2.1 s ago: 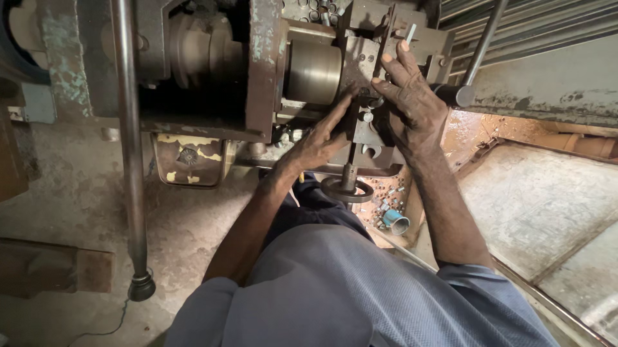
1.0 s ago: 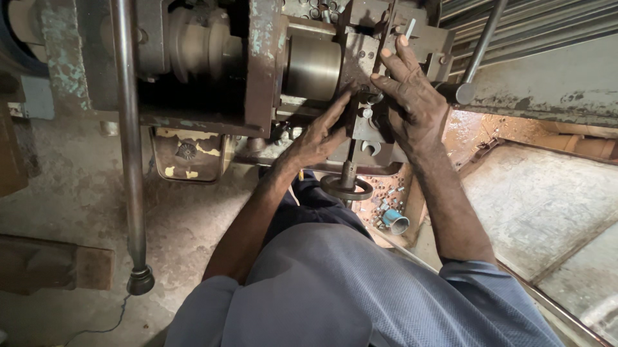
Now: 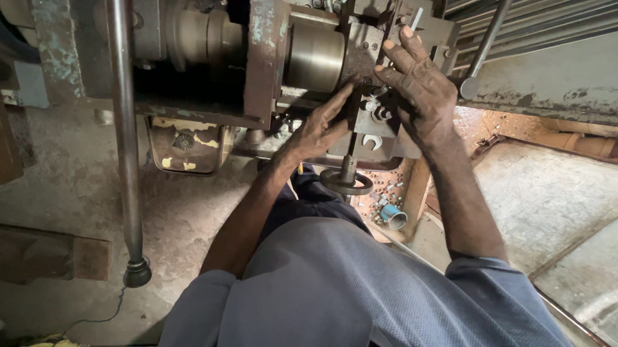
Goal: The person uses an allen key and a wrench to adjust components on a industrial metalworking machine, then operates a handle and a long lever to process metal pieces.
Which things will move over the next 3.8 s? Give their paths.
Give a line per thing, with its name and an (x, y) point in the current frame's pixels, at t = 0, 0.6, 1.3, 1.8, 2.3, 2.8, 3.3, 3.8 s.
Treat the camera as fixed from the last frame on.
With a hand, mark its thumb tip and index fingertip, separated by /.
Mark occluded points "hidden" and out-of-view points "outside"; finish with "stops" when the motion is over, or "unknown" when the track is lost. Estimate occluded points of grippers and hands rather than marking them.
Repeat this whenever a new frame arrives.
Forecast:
steel allen key: (415, 22) (414, 21) (410, 21) (409, 21) (408, 20) (407, 20) (397, 20) (394, 21)
right hand: (381, 81)/(380, 74) (380, 75)/(378, 71) (388, 68)/(376, 73) (374, 81)/(376, 75) (375, 74)/(377, 73) (380, 73)/(376, 73) (382, 68)/(374, 72) (377, 71)/(371, 73)

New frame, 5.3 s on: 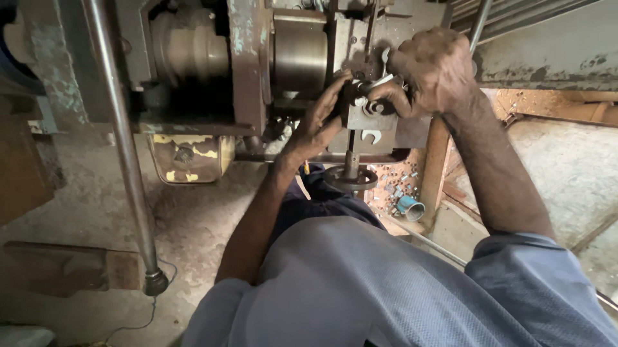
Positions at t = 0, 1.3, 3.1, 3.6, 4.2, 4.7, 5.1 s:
steel allen key: (382, 81) (381, 75) (362, 47) (381, 44) (464, 99) (413, 151) (421, 135)
left hand: (346, 118)/(347, 75) (344, 114)/(347, 69) (291, 261)/(274, 239) (275, 237)/(269, 219) (354, 129)/(331, 97) (354, 121)/(343, 97) (356, 131)/(348, 105)
right hand: (369, 93)/(396, 62) (370, 87)/(406, 64) (347, 63)/(376, 24) (365, 83)/(369, 55) (501, 91)/(501, 73) (431, 147)/(433, 143) (442, 130)/(441, 126)

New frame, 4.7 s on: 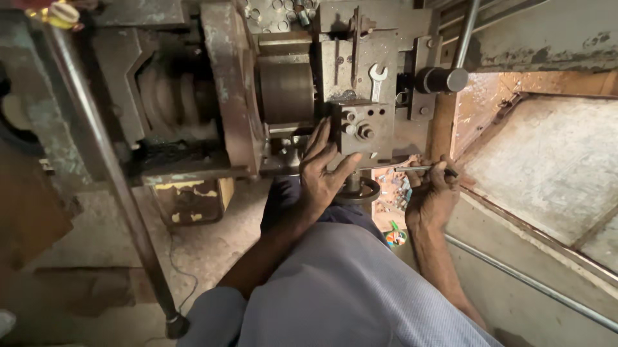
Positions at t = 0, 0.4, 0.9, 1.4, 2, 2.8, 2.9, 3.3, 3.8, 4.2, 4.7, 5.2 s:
steel allen key: (423, 169) (431, 151) (418, 108) (378, 108) (379, 108) (412, 120) (425, 126) (396, 135) (370, 131) (366, 136) (371, 144) (380, 155)
left hand: (358, 155)/(344, 132) (361, 164)/(351, 139) (362, 169)/(349, 141) (360, 164)/(339, 142) (358, 162)/(345, 143) (361, 174)/(348, 148) (362, 172)/(350, 147) (357, 174)/(348, 143) (338, 164)/(328, 133) (334, 152)/(331, 116) (337, 149)/(332, 113) (333, 154)/(332, 112)
right hand: (442, 164)/(444, 158) (452, 146)/(451, 140) (447, 103)/(446, 97) (406, 96)/(406, 93) (405, 104)/(404, 100) (447, 119)/(455, 108) (459, 115)/(459, 109) (409, 132)/(412, 127) (372, 135)/(376, 127) (361, 147)/(368, 142) (360, 162)/(371, 142) (443, 151)/(410, 146)

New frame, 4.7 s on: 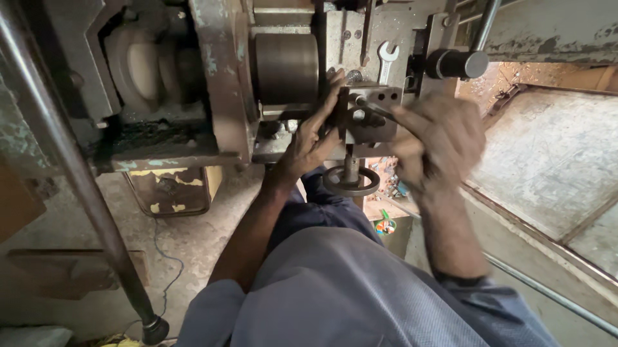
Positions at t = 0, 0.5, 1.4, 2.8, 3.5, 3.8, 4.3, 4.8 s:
steel allen key: (386, 114) (394, 129) (401, 118) (387, 94) (376, 109) (378, 110) (375, 117) (373, 116)
left hand: (341, 125)/(339, 83) (336, 131)/(337, 84) (334, 129)/(337, 83) (338, 128)/(339, 82) (338, 125)/(338, 79) (336, 123)/(337, 79) (331, 126)/(337, 74) (328, 130)/(334, 86)
right hand: (374, 134)/(386, 112) (468, 123)/(426, 120) (445, 113)/(425, 103) (441, 51)/(427, 68) (381, 113)/(386, 103) (381, 116)/(392, 97) (379, 122)/(392, 113) (380, 121)/(386, 104)

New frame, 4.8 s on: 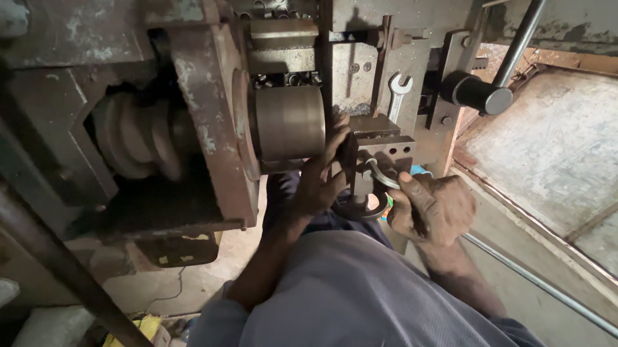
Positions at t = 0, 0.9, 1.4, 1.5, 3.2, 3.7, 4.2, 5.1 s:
steel allen key: (390, 182) (389, 183) (396, 178) (397, 177) hidden hidden hidden (398, 150)
left hand: (340, 173)/(346, 130) (343, 174)/(348, 129) (344, 166)/(347, 129) (347, 167)/(345, 130) (197, 289)/(188, 278) (225, 242)/(224, 230) (324, 231)/(313, 218) (336, 173)/(331, 158)
right hand: (397, 185)/(405, 174) (387, 192)/(402, 171) (399, 178)/(407, 171) (402, 178)/(408, 173) (409, 92)/(415, 76) (362, 179)/(386, 178) (459, 211)/(454, 209) (373, 163)/(384, 151)

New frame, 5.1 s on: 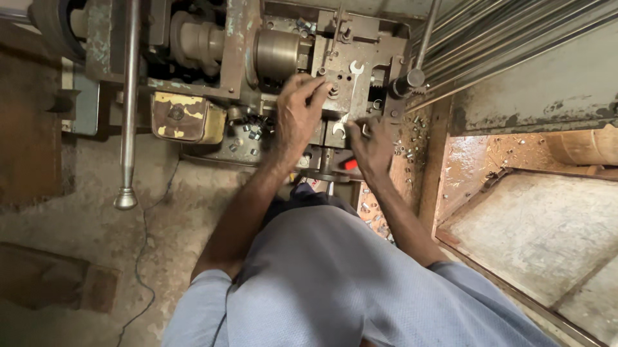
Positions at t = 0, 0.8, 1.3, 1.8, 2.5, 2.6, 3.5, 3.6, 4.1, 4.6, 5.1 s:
steel allen key: (372, 122) (363, 129) (356, 134) stops
silver double open-ended wrench: (349, 99) (365, 122) (322, 133) (311, 130) (291, 129) (287, 128) (328, 124) (332, 123) (333, 124) (330, 122) (323, 127)
left hand: (324, 87)/(323, 79) (300, 97)/(296, 78) (296, 94)/(302, 69) (295, 103)/(300, 68) (284, 97)/(296, 69) (265, 110)/(291, 72) (294, 99)/(300, 69) (295, 96)/(300, 70) stops
right hand: (353, 127)/(362, 122) (362, 136)/(362, 136) (316, 138)/(310, 144) (299, 135)/(291, 135) (263, 121)/(259, 135) (260, 118)/(258, 136) (319, 120)/(319, 143) (320, 118)/(325, 141) (323, 117)/(326, 138) (313, 117)/(325, 142) (301, 148)/(312, 133)

